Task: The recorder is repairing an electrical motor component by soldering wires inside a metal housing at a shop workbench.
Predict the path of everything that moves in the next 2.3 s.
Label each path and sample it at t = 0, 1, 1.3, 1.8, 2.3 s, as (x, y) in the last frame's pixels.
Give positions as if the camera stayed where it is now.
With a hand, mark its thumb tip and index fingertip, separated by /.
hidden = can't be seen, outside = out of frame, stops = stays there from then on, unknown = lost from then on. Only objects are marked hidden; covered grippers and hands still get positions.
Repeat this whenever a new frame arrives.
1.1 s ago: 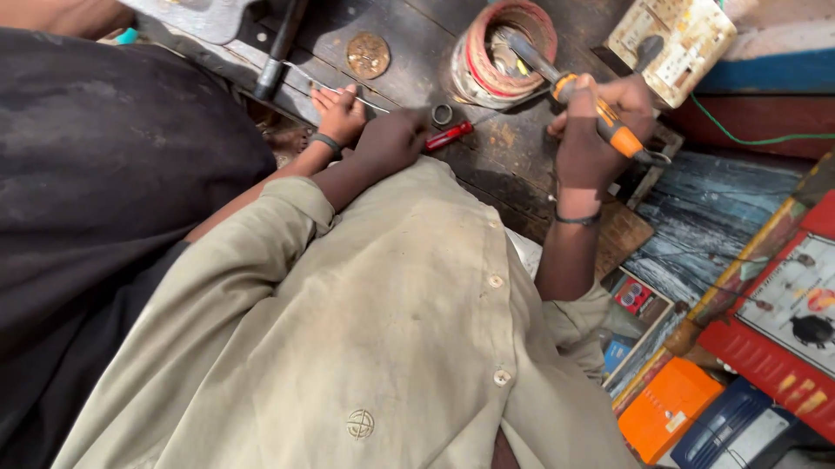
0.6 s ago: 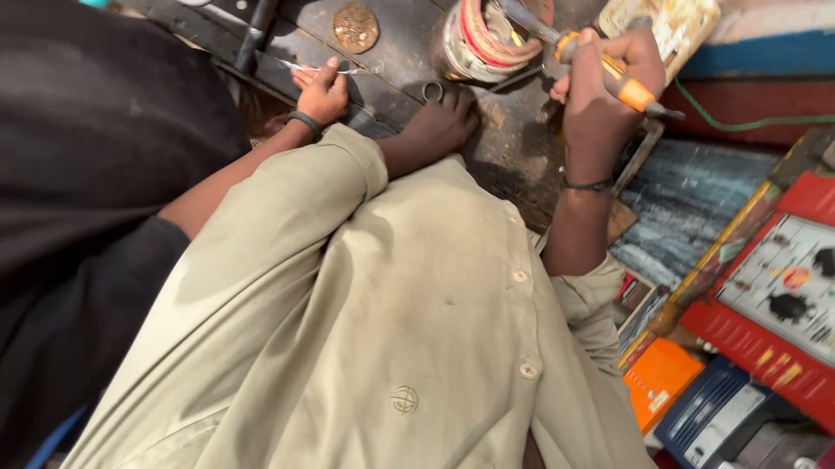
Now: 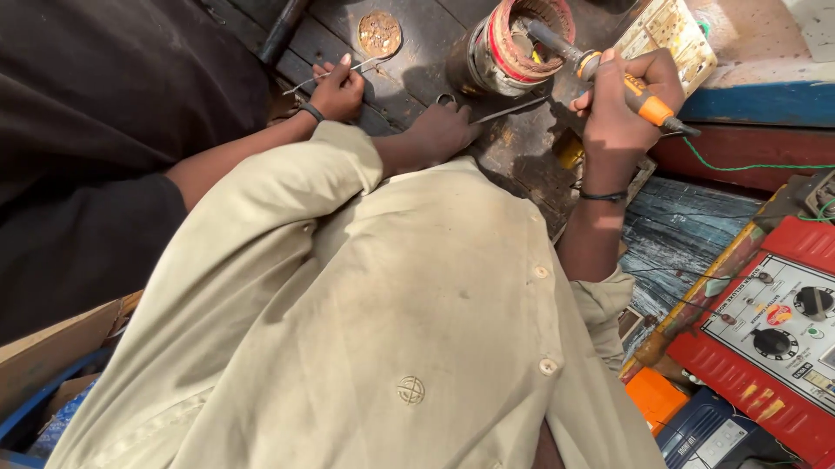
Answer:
red-handled screwdriver: (480, 120) (427, 117) (463, 87) (510, 46) (530, 17)
left hand: (456, 148)/(467, 131) (380, 164)/(410, 127) (425, 134)/(453, 97) (491, 79)/(485, 63) (509, 69)/(481, 53)
right hand: (613, 49)/(618, 78) (625, 60)/(623, 84) (629, 66)/(624, 89) (622, 68)/(625, 92) (618, 66)/(621, 84)

